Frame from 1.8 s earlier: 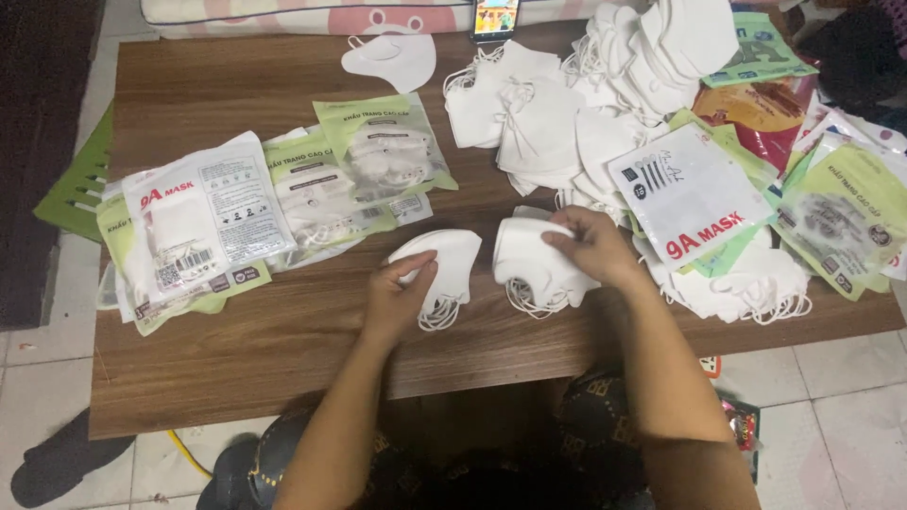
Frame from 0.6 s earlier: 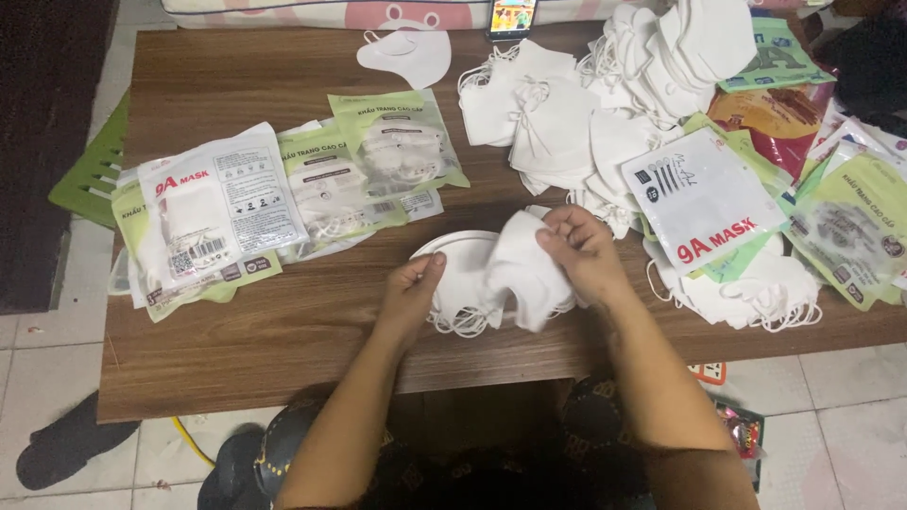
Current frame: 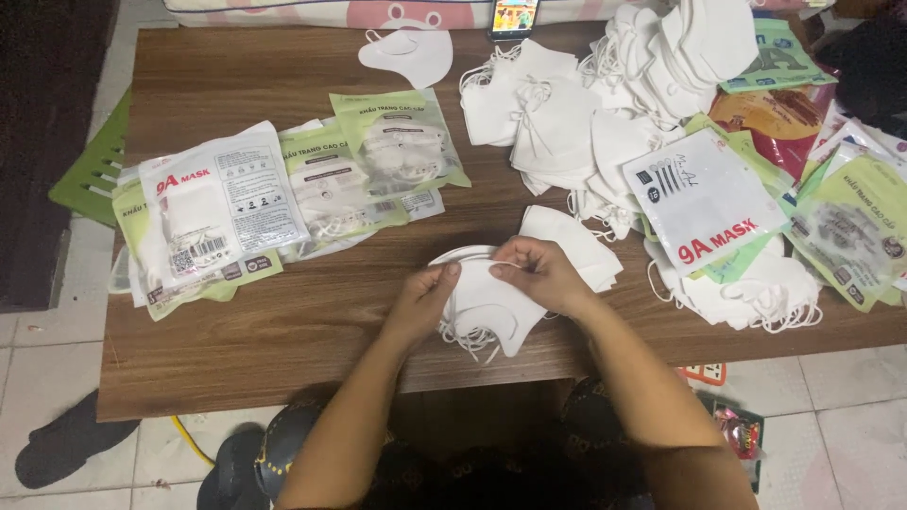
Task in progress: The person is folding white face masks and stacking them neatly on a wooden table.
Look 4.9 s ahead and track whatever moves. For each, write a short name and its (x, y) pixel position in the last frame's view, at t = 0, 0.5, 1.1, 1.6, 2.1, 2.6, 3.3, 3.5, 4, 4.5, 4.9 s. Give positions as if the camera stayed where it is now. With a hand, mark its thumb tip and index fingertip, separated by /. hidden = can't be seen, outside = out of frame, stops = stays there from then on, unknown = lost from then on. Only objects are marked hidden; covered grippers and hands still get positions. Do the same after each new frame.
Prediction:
stack of white face masks: (468, 288) (476, 290) (479, 293) (468, 279) (451, 273) (464, 288) (473, 290) (472, 288) (460, 287) (481, 294) (481, 294)
white face mask: (493, 302) (486, 297) (488, 300) (476, 285) (460, 277) hidden hidden hidden hidden hidden hidden
white face mask: (571, 244) (571, 244) (550, 251) (551, 243) (548, 287) (488, 301) (480, 300) (480, 294) hidden hidden hidden
white face mask: hidden hidden hidden hidden hidden (583, 260) (583, 260) (583, 260) (522, 295) (491, 304) (491, 303)
left hand: (454, 268)/(472, 282) (455, 269)/(463, 270) (461, 273)/(470, 272) (444, 258)/(452, 258) (436, 259)/(443, 256) (446, 263)/(463, 270) (450, 264)/(467, 275) (444, 261)/(460, 271) (442, 261)/(456, 271) (465, 276)/(466, 274) (462, 274)/(466, 271)
right hand: (495, 272)/(493, 266) (551, 238)/(560, 214) (556, 240)/(564, 214) (572, 215)/(578, 205) (544, 233)/(541, 230) (495, 264)/(495, 257) (487, 265)/(485, 256) (501, 257)/(501, 253) (521, 258)/(523, 242) (502, 260)/(503, 251) (560, 261)/(565, 222)

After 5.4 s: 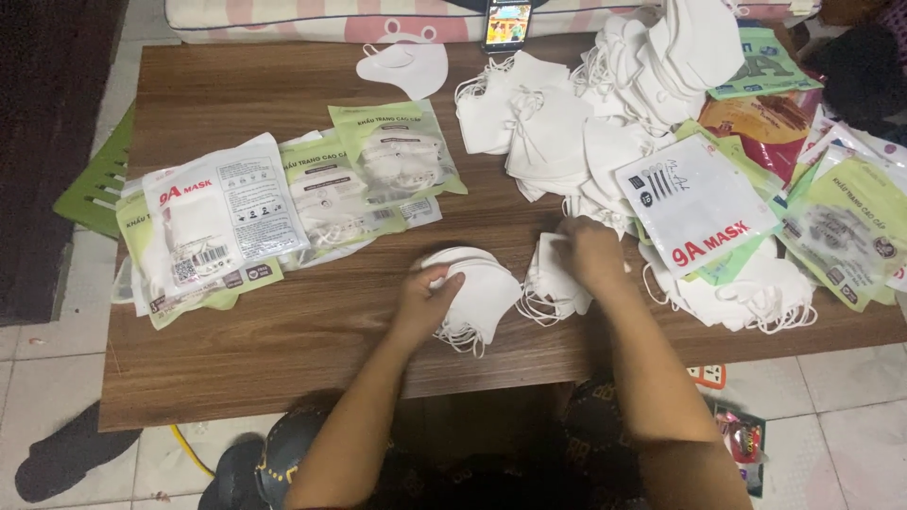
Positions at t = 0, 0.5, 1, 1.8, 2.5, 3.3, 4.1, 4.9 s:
white face mask: (558, 268) (513, 297) (491, 303) (477, 289) (470, 283) hidden hidden hidden
white face mask: hidden (571, 260) (571, 260) (571, 260) (555, 261) (492, 299) (466, 300) (460, 286)
white face mask: hidden hidden hidden hidden hidden (561, 249) (551, 263) (549, 281)
left hand: (466, 280)/(466, 276) (458, 270)/(467, 263) (466, 276)/(476, 269) (444, 274)/(459, 260) (446, 276)/(451, 260) (468, 281)/(470, 278) (441, 273)/(449, 271) (436, 266)/(442, 265)
right hand: (560, 247)/(561, 235) (508, 280)/(504, 269) (485, 282)/(488, 271) (564, 263)/(563, 228) (566, 249)/(569, 239) (489, 272)/(487, 266) (556, 255)/(563, 235) (548, 249)/(554, 237)

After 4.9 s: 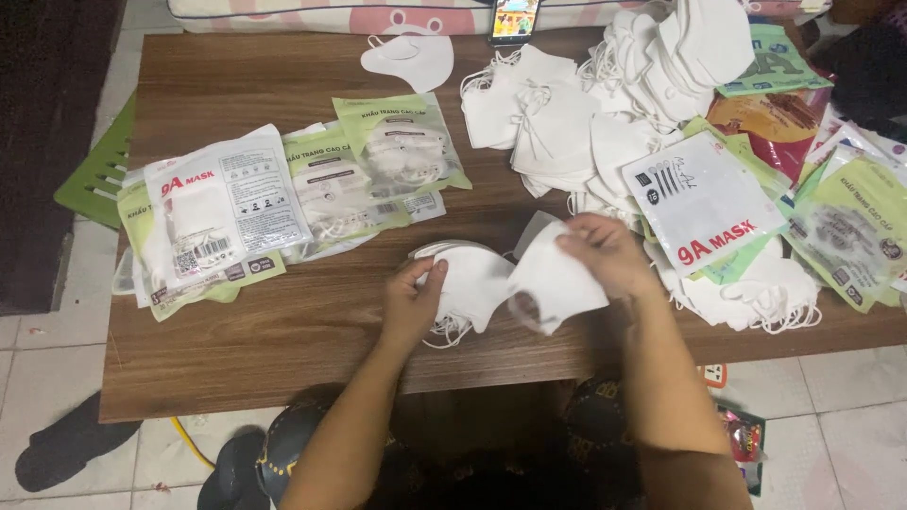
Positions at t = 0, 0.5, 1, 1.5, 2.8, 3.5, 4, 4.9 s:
stack of white face masks: (463, 283) (456, 287) (458, 288) (470, 293) (462, 288) (460, 292) (434, 276) (441, 277)
white face mask: (556, 279) (510, 306) (505, 313) (498, 313) (469, 291) hidden hidden hidden
white face mask: hidden (555, 240) (555, 240) (555, 240) (551, 237) (480, 298) (437, 281) (442, 278)
left hand: (441, 262)/(447, 262) (463, 273)/(472, 275) (459, 268)/(472, 268) (466, 274)/(476, 278) (431, 260)/(441, 259) (446, 262)/(458, 262) (411, 262)/(413, 251) (410, 259)/(414, 253)
right hand: (555, 247)/(561, 235) (495, 279)/(497, 272) (492, 282)/(494, 278) (481, 281)/(485, 279) (565, 226)/(569, 215) (482, 275)/(487, 268) (493, 242)/(494, 239) (537, 239)/(539, 222)

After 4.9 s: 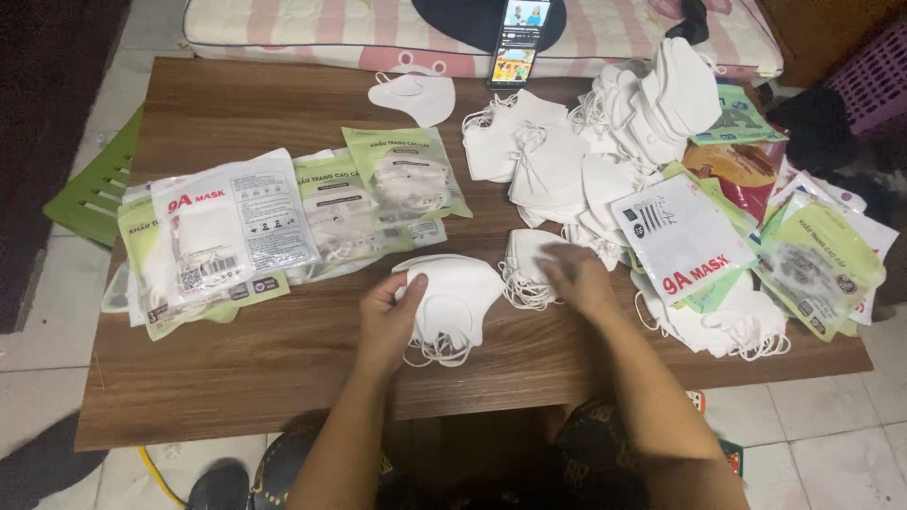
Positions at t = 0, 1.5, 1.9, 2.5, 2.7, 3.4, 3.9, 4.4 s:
stack of white face masks: (452, 297) (472, 302) (462, 306) (473, 314) (478, 315) (474, 315) (472, 308) (464, 309)
white face mask: (458, 297) (481, 301) (468, 304) hidden hidden hidden hidden hidden
small pile of white face masks: (536, 264) (575, 244) stops
white face mask: (537, 256) (544, 255) (521, 301) (489, 315) (487, 318) (481, 315) (480, 308) hidden
white face mask: hidden hidden (555, 249) (555, 249) (555, 249) (555, 249) (551, 252) (523, 292)
left hand: (424, 279)/(426, 274) (450, 280)/(451, 281) (451, 281)/(453, 281) (448, 279)/(465, 291) (463, 291)/(465, 294) (456, 288)/(459, 289) (456, 285)/(458, 283) (451, 280)/(460, 278)
right hand: (536, 266)/(537, 249) (569, 242)/(571, 234) (523, 274)/(523, 270) (496, 289)/(496, 286) (494, 293)/(494, 289) (543, 268)/(559, 238) (560, 248)/(565, 242) (516, 279)/(517, 275)

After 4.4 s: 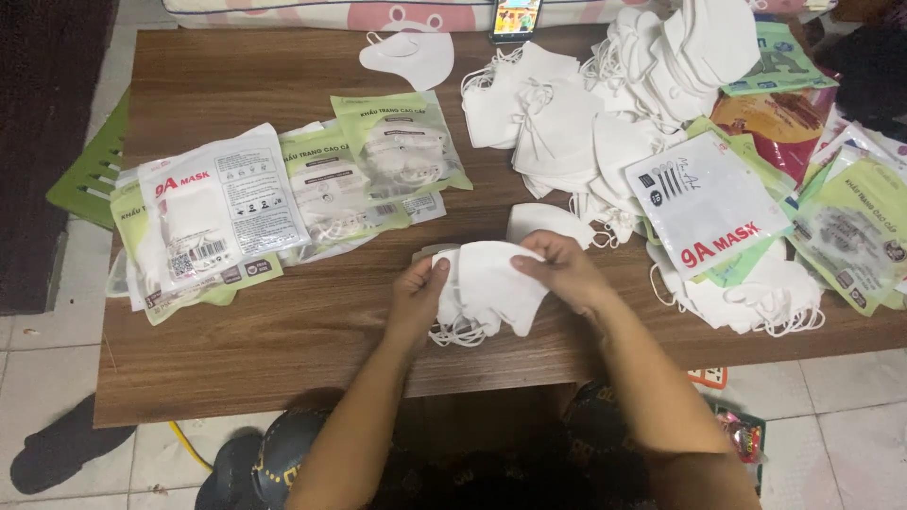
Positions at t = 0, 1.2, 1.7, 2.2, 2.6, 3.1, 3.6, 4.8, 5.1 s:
white face mask: (502, 283) (484, 293) (475, 283) (476, 285) (475, 286) (468, 284) hidden hidden hidden
white face mask: (550, 225) (550, 225) (550, 225) (550, 225) (541, 233) (552, 229) (502, 280) (491, 283) (483, 287)
left hand: (445, 261)/(456, 257) (466, 283)/(477, 270) (452, 274)/(460, 258) (453, 277)/(461, 262) (454, 275)/(462, 261) (453, 273)/(458, 260) (456, 267)/(465, 263) (451, 268)/(466, 267) (458, 271)/(468, 268)
right hand: (512, 259)/(514, 254) (502, 251)/(504, 245) (542, 245)/(565, 209) (541, 247)/(565, 210) (542, 247)/(567, 207) (560, 228)/(572, 210) (513, 274)/(512, 256) (495, 272)/(502, 261) (487, 281)/(496, 270)

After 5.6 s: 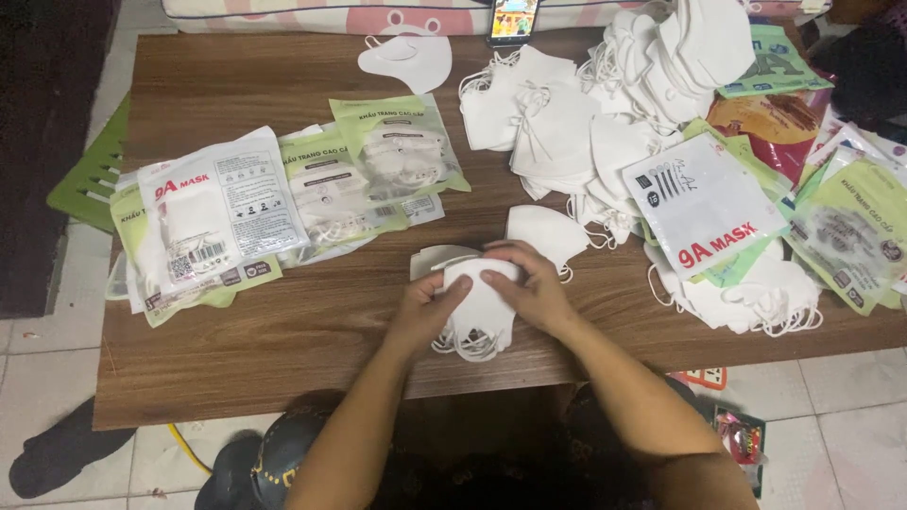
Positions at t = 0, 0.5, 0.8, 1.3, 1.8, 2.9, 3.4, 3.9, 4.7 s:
small pile of white face masks: (547, 237) (547, 237) (547, 237) (547, 237) (547, 237) (547, 237) (547, 237) (533, 256) (529, 259)
white face mask: (548, 232) (548, 232) (548, 232) (542, 230) (500, 295) (473, 298) stops
left hand: (470, 280)/(473, 279) (448, 269)/(454, 270) (448, 268)/(453, 271) (445, 268)/(450, 267) (452, 272)/(463, 277) (450, 268)/(458, 271) stops
right hand: (483, 277)/(483, 256) (543, 247)/(554, 214) (541, 249)/(557, 213) (574, 222)/(574, 209) (509, 271)/(505, 258) (545, 245)/(557, 213) (544, 249)/(556, 219) (543, 254)/(554, 225) (547, 246)/(554, 233)

